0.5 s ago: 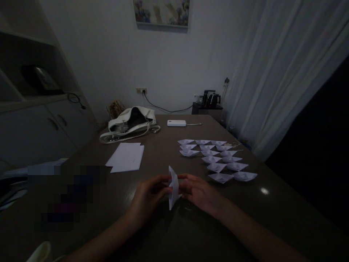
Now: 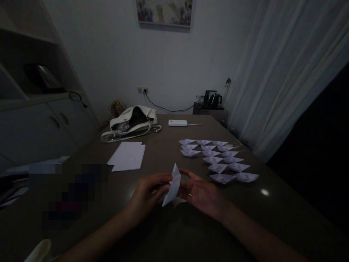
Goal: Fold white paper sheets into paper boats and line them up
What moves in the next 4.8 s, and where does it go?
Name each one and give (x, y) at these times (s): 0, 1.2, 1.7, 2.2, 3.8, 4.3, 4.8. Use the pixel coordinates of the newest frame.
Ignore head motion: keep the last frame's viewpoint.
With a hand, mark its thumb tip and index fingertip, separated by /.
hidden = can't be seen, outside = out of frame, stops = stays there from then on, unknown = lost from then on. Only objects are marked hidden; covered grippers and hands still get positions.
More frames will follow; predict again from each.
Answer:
white paper boat: (173, 186) (175, 197) (178, 197) (178, 188) (191, 160) stops
left hand: (170, 186)/(176, 182) (171, 198)/(184, 196) (181, 196)/(179, 193) (179, 193)/(179, 192) (151, 156)/(149, 154) (137, 156)/(119, 152) unknown
right hand: (190, 180)/(178, 170) (180, 188)/(177, 180) (177, 190)/(179, 184) (179, 189)/(179, 183) (224, 155)/(220, 156) (215, 160)/(212, 160) (213, 160)/(211, 161)

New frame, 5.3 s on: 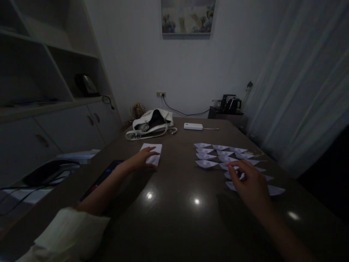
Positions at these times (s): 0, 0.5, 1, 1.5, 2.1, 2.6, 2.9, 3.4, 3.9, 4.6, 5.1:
white paper sheet: (150, 158) (150, 157) (150, 157) (149, 157) (175, 183) (186, 170) (185, 175) (186, 174) (189, 175) (194, 173) (196, 178)
left hand: (153, 166)/(158, 155) (155, 166)/(160, 162) (154, 165)/(160, 161) (152, 159)/(153, 160) (200, 224)/(193, 213) (176, 172)/(176, 174) (177, 172)/(173, 177) (176, 172)/(172, 176) (185, 179)/(186, 174) (188, 174)/(188, 170) (185, 175)/(184, 182)
right hand: (230, 165)/(228, 167) (229, 167)/(226, 167) (228, 167)/(226, 167) (224, 171)/(222, 170) (187, 187)/(185, 180) (198, 174)/(194, 168) (198, 174)/(194, 172) (198, 175)/(195, 172) (191, 180)/(189, 175) (195, 176)/(191, 173) (197, 173)/(192, 175)

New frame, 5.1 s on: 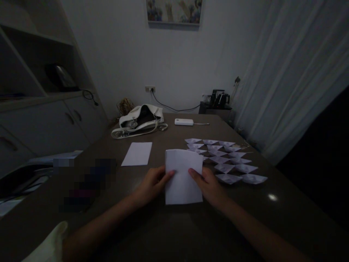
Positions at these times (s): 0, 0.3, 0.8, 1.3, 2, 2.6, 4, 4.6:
white paper sheet: (184, 177) (181, 181) (179, 183) (180, 192) (178, 196) (181, 203) (179, 196) (173, 201)
left hand: (175, 172)/(175, 179) (175, 173)/(175, 178) (170, 172)/(172, 172) unknown
right hand: (188, 169)/(183, 171) (186, 172)/(183, 176) (189, 174)/(185, 172) (196, 181)/(187, 188) (193, 180)/(183, 185) (181, 184)/(186, 193) (188, 182)/(192, 187) (183, 197)/(174, 188)

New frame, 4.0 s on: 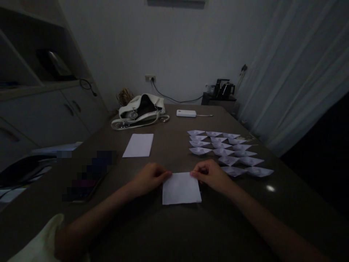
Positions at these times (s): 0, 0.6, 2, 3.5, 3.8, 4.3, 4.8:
white paper sheet: (181, 188) (175, 192) (180, 193) (182, 195) (182, 195) (178, 196) (178, 196)
left hand: (173, 174)/(164, 187) (172, 180)/(169, 180) (178, 193)/(181, 191) (180, 196)/(180, 197) (180, 196)/(179, 198) (175, 194)/(182, 198) (172, 195)/(179, 196)
right hand: (190, 174)/(194, 179) (185, 188)/(176, 180) (185, 184)/(178, 179) (185, 187)/(177, 182) (185, 190)/(177, 183) (181, 186)/(177, 183) (182, 188)/(178, 183)

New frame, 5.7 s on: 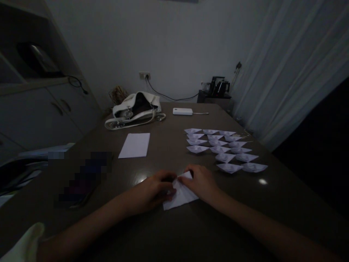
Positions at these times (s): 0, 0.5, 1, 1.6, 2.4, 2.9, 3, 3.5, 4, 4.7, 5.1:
left hand: (170, 196)/(177, 195) (171, 195)/(176, 195) (170, 195)/(176, 195) (171, 195)/(177, 195) (171, 194)/(176, 195) (171, 195)/(176, 195) (171, 194)/(176, 195) (171, 194)/(172, 196) (170, 194)/(175, 195) (172, 195)/(179, 191) (173, 195)/(184, 192)
right hand: (181, 178)/(184, 174) (182, 177)/(182, 175) (186, 188)/(181, 189) (185, 194)/(179, 193) (186, 195)/(179, 193) (186, 194)/(179, 193) (186, 194)/(179, 193) (187, 194)/(179, 193) (186, 194)/(178, 193) (184, 184)/(180, 186) (185, 182)/(180, 182)

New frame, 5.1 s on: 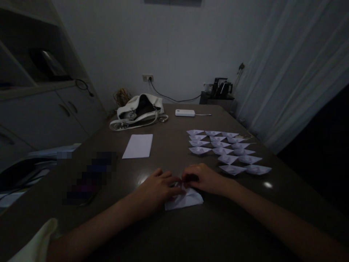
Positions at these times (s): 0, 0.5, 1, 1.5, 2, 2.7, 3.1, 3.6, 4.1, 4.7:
left hand: (175, 196)/(186, 193) (176, 196)/(186, 194) (172, 195)/(186, 193) (173, 189)/(175, 190) (177, 191)/(181, 191) (177, 195)/(183, 195) (178, 195)/(184, 193) (179, 194)/(187, 194) (179, 195)/(186, 195) (184, 196)/(188, 191)
right hand: (187, 184)/(183, 183) (191, 190)/(194, 191) (190, 197)/(182, 189) (186, 196)/(179, 184) (186, 195)/(178, 186) (186, 196)/(181, 189) (187, 195)/(186, 199) (187, 194)/(185, 198) (186, 196)/(186, 201) (186, 197)/(187, 202)

